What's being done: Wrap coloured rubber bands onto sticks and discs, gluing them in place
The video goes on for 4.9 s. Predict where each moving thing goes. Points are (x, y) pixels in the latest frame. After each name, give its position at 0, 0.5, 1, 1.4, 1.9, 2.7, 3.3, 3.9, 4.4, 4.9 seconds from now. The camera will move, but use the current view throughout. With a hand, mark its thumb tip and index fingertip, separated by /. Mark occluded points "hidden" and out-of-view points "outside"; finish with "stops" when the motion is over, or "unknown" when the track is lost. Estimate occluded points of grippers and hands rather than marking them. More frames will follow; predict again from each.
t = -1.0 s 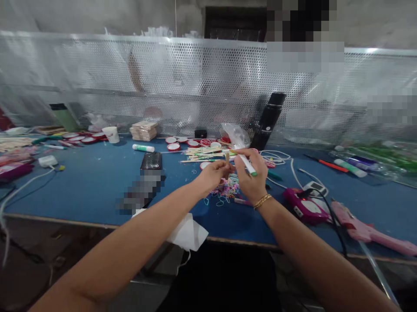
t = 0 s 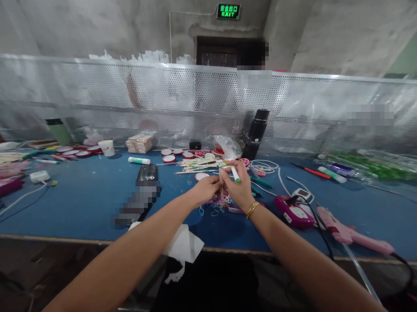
right hand: (225, 170)/(227, 164) (228, 171)/(228, 171) (228, 172)/(230, 175) stops

